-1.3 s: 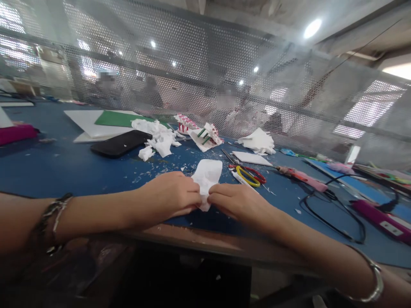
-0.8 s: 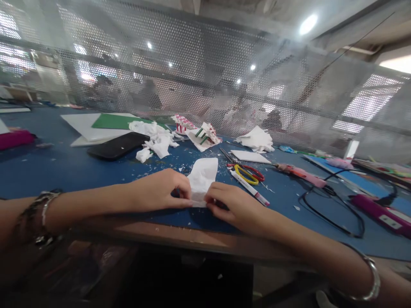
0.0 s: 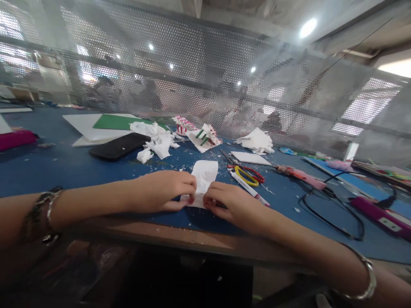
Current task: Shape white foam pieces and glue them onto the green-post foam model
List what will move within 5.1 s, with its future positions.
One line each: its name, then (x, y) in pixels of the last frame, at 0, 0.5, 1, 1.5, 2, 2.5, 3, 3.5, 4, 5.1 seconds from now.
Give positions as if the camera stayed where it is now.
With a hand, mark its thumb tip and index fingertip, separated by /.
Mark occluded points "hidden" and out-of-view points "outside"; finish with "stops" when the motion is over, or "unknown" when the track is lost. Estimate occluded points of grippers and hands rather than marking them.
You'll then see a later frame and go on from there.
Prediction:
thin white tissue-like sheet: (204, 181) (202, 181) (202, 181) (203, 180) (203, 180) (205, 174) (206, 166) (216, 164) (216, 171) (214, 171)
left hand: (186, 200)/(188, 205) (188, 205)/(185, 205) (188, 197)/(186, 203) (192, 199)/(188, 204) (188, 199)/(180, 199) (201, 211)/(200, 206) (209, 185)/(206, 187) (217, 145)/(216, 149) (219, 153)/(215, 159) (215, 152)/(216, 154)
right hand: (208, 206)/(205, 210) (209, 208)/(205, 211) (207, 203)/(207, 208) (209, 204)/(208, 207) (211, 204)/(210, 205) (207, 208)/(209, 205) (214, 188)/(213, 189) (223, 146)/(223, 141) (223, 157)/(223, 154) (220, 157)/(216, 153)

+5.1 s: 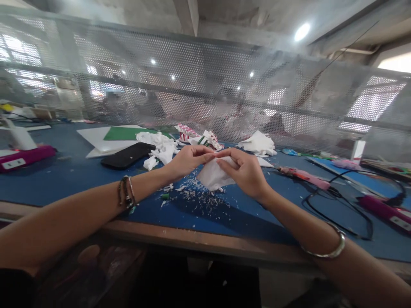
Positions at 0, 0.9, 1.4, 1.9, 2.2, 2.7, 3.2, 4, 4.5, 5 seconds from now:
right hand: (219, 161)/(216, 158) (218, 160)/(220, 163) (219, 161)/(221, 161) (221, 157)/(222, 159) (219, 159)/(222, 161) (218, 159)/(221, 161) (219, 160)/(221, 161) (220, 158)/(224, 161) (217, 162)/(214, 158) (220, 163)/(218, 162)

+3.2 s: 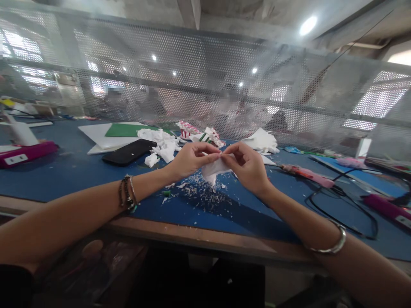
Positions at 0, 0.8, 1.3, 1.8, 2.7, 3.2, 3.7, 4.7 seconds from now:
thin white tissue-like sheet: (215, 169) (215, 169) (213, 169) (218, 172) (217, 175) (219, 171) (218, 179) (220, 177)

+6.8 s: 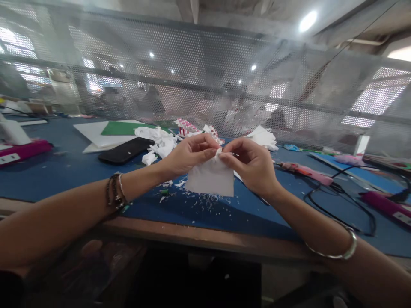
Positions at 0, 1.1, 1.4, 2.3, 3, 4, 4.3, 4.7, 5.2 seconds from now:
thin white tissue-like sheet: (211, 176) (214, 177) (215, 179) (213, 176) (211, 174) (219, 171) (220, 176) (220, 174) (222, 176)
left hand: (222, 152)/(215, 154) (221, 153)/(224, 154) (221, 155)/(219, 159) (222, 147)/(219, 149) (219, 146)/(219, 149) (218, 151)/(219, 149) (218, 153)/(218, 152) (219, 156)/(219, 156) (217, 155)/(218, 158)
right hand: (220, 156)/(226, 157) (223, 151)/(225, 153) (222, 152)/(224, 155) (225, 149)/(228, 151) (221, 156)/(218, 150) (223, 153)/(216, 152) (220, 157)/(217, 153) (223, 155)/(219, 158) (222, 157)/(221, 155)

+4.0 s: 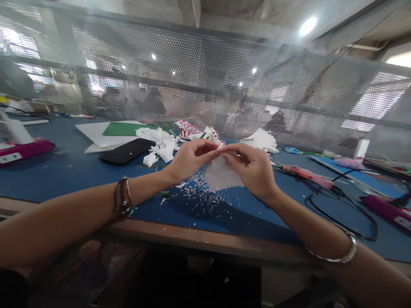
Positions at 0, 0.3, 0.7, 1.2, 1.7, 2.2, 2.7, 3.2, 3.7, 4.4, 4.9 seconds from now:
thin white tissue-like sheet: (221, 174) (221, 178) (221, 176) (224, 179) (222, 178) (222, 179) (220, 178) (221, 177) (219, 177) (218, 178) (218, 183)
left hand: (219, 153)/(221, 151) (219, 155)/(220, 155) (220, 159)/(221, 158) (219, 158)/(219, 160) (219, 160)/(219, 162) (219, 163)/(218, 164) (223, 162)/(222, 160) (219, 159)/(219, 158) (220, 157)/(219, 160) (219, 161)/(218, 162) (217, 161)/(214, 164)
right hand: (225, 155)/(218, 154) (222, 159)/(218, 155) (224, 158)/(221, 160) (223, 159)/(222, 157) (222, 159)/(224, 162) (221, 159)/(224, 163) (223, 157)/(225, 160) (222, 156)/(226, 158) (222, 157)/(227, 159) stops

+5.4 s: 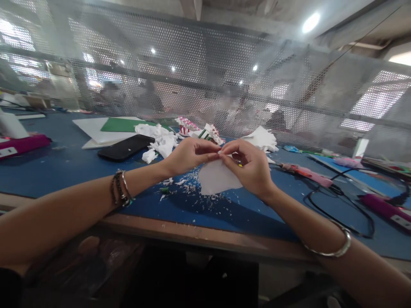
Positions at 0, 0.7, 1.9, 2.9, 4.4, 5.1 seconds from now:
left hand: (220, 157)/(224, 154) (219, 151)/(223, 152) (219, 152)/(218, 153) (218, 156)/(219, 156) (218, 153)/(213, 153) (218, 156)/(214, 156)

